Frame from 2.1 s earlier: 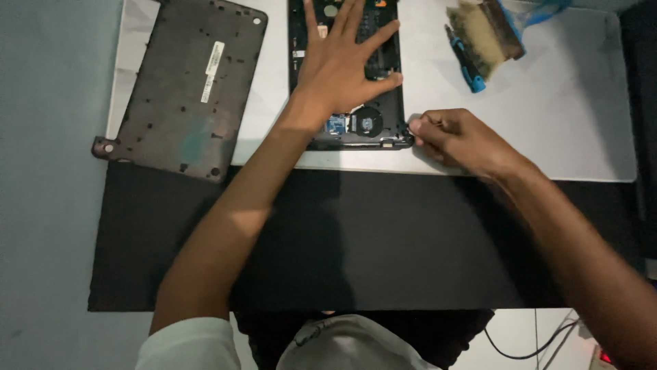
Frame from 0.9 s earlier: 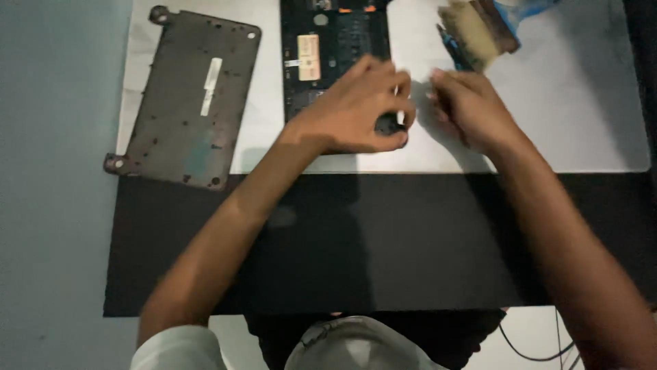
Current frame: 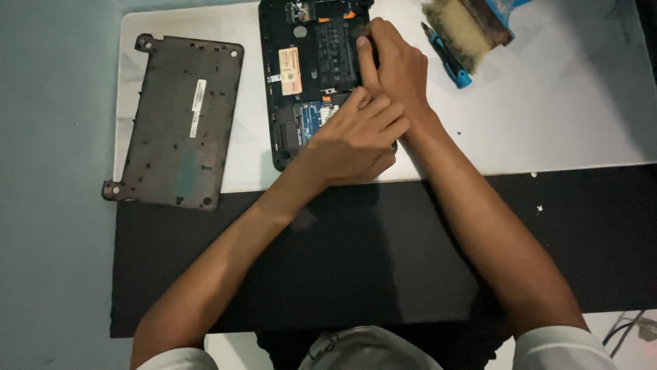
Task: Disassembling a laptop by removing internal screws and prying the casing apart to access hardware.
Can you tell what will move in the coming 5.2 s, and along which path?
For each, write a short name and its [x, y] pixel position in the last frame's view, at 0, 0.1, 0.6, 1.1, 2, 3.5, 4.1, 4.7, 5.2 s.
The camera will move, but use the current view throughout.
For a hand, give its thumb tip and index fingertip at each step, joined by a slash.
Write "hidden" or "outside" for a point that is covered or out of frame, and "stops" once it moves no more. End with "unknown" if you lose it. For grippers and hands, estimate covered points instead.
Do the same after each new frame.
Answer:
left hand: [388, 136]/[388, 135] [389, 138]/[390, 133] [394, 141]/[395, 131] [390, 138]/[389, 136] [387, 149]/[393, 140] [385, 144]/[385, 137] [375, 148]/[380, 146] [367, 155]/[374, 150] [363, 154]/[349, 172]

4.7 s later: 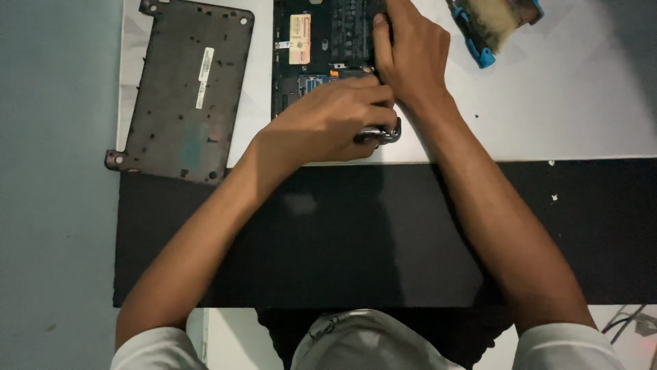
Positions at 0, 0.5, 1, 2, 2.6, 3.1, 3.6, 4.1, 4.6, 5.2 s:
flat metal pry tool: hidden hidden hidden hidden hidden hidden hidden [422, 6] [370, 20] [431, 33]
left hand: [377, 137]/[385, 131] [372, 136]/[357, 154] [388, 123]/[396, 116] [392, 129]/[392, 123] [384, 128]/[385, 131] [376, 147]/[376, 134] [370, 140]/[391, 129] [361, 145]/[394, 125] [351, 53]/[327, 35] [346, 69]/[339, 13]
right hand: [383, 16]/[385, 19] [382, 19]/[381, 14] [381, 18]/[382, 17] [379, 21]/[379, 16] [375, 18]/[386, 23] [373, 23]/[384, 27] [379, 20]/[388, 16] outside outside outside/[424, 1]

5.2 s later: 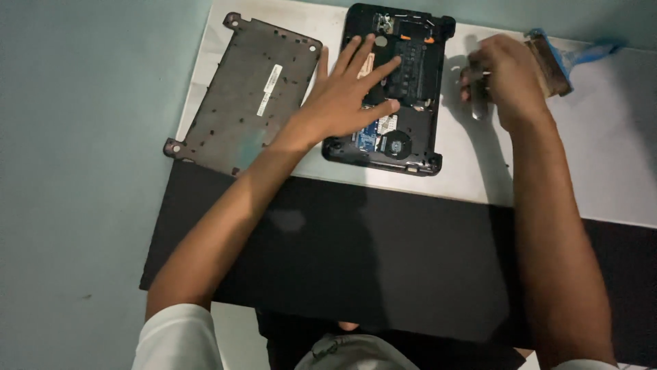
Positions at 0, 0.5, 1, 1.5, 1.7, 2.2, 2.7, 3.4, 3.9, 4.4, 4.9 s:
black laptop with exposed underside: [389, 86] [387, 87] [413, 74] [462, 65] [465, 66] [478, 70] [441, 83] [408, 98] [427, 105] [426, 94] [425, 96]
flat metal pry tool: [476, 87] [449, 65] [463, 53] [482, 34] [492, 24] [506, 18] [501, 16] [540, 75] [571, 121] [563, 88] [564, 83]
left hand: [399, 105]/[399, 56] [361, 75]/[350, 57] [389, 27]/outside [471, 28]/outside [463, 7]/outside [480, 12]/outside [393, 40]/[372, 8] [426, 50]/[434, 29] [427, 52]/[423, 35] [424, 41]/[408, 28] [421, 40]/[408, 24]
right hand: [479, 47]/[475, 60] [433, 62]/[449, 62] [434, 49]/[432, 68] [487, 8]/[466, 50] [483, 14]/[468, 39] [497, 22]/[489, 43] [488, 25]/[496, 48] [466, 28]/[446, 54] [560, 134]/[557, 124] [571, 98]/[565, 86] [579, 90]/[571, 85]

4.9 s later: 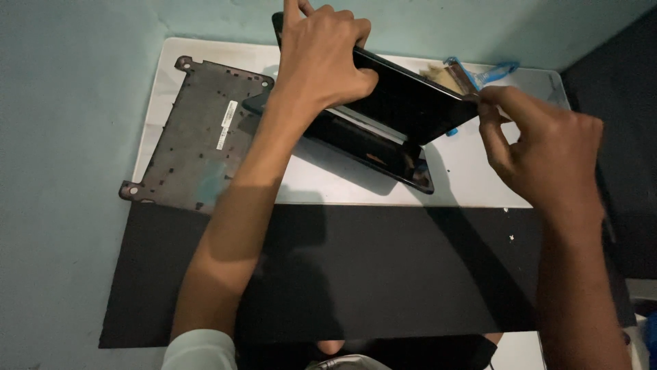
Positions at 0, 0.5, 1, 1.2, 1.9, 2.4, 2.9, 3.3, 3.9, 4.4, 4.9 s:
flat metal pry tool: [476, 99] [476, 101] [477, 104] [478, 106] [480, 110] [470, 120] [461, 131] [455, 135] [448, 140] [447, 148] [446, 149]
left hand: [359, 71]/[346, 59] [360, 74]/[346, 59] [360, 76]/[353, 54] [356, 74]/[348, 57] [380, 75]/[359, 52] [409, 93]/[363, 51] [419, 101]/[347, 78] [418, 102]/[348, 76] [412, 108]/[349, 76] [406, 112]/[348, 82] [402, 117]/[350, 83]
right hand: [488, 103]/[482, 100] [497, 104]/[496, 118] [477, 102]/[501, 114] [488, 105]/[507, 121] [480, 113]/[496, 132] [479, 121]/[474, 144] [470, 138]/[463, 137] [467, 139]/[469, 148] [461, 140]/[451, 154] [459, 152]/[452, 156] [461, 152]/[453, 158]

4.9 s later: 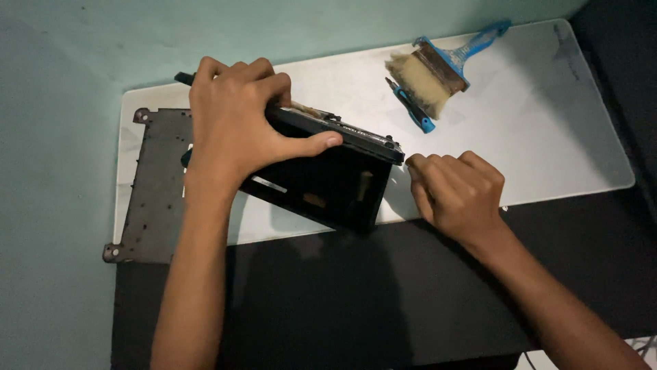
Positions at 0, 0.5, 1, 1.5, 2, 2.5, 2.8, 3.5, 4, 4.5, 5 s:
flat metal pry tool: [406, 162] [406, 164] [403, 141] [400, 119] [400, 120] [399, 121] [399, 122] hidden hidden hidden hidden
left hand: [340, 141]/[281, 114] [341, 141]/[280, 112] [361, 104]/[276, 130] [350, 84]/[262, 130] [353, 90]/[267, 129] [352, 87]/[269, 124] [351, 87]/[265, 120] [352, 83]/[266, 123] [353, 85]/[269, 120] [350, 93]/[271, 70] [352, 87]/[270, 120]
right hand: [422, 164]/[417, 170] [421, 167]/[417, 169] [434, 122]/[422, 112] [427, 103]/[417, 102] [421, 99]/[425, 122] [427, 116]/[417, 104] [419, 111]/[415, 113] [414, 110]/[412, 109] [415, 110]/[424, 124] [422, 108]/[424, 108] [416, 107]/[432, 133]

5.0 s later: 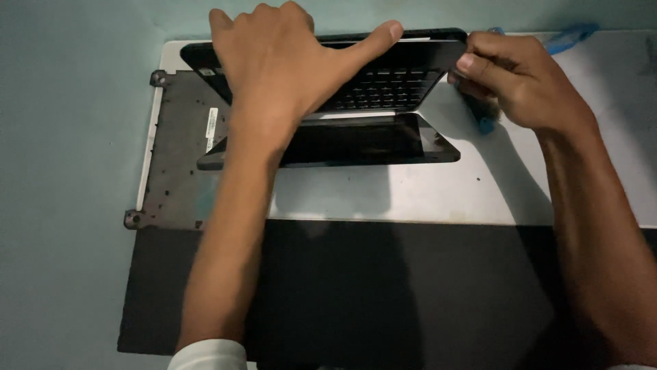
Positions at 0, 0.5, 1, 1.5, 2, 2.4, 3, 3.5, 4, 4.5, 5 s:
black laptop with exposed underside: [328, 103] [332, 98] [337, 91] [332, 140] [310, 169] [337, 150] [353, 148] [360, 146] [362, 147] [361, 142] [358, 144]
blue and black screwdriver: [477, 111] [477, 111] [477, 111] [477, 111] [477, 111] [477, 111] [477, 111] [477, 111] [467, 95] [444, 70] [430, 115]
left hand: [396, 31]/[302, 72] [374, 15]/[299, 72] [323, 40]/[316, 32] [319, 97]/[322, 48] [251, 162]/[272, 75] [278, 120]/[268, 72] [290, 147]/[276, 92] [336, 165]/[359, 66] [353, 141]/[353, 134] [349, 126]/[365, 94] [379, 96]/[364, 107]
right hand: [458, 60]/[472, 89] [470, 57]/[467, 64] [435, 119]/[428, 103] [416, 127]/[393, 102] [405, 240]/[359, 169] [444, 205]/[395, 146] [433, 209]/[418, 162] [466, 117]/[467, 94] [467, 112]/[483, 77] [467, 72]/[473, 92] [442, 114]/[432, 118]

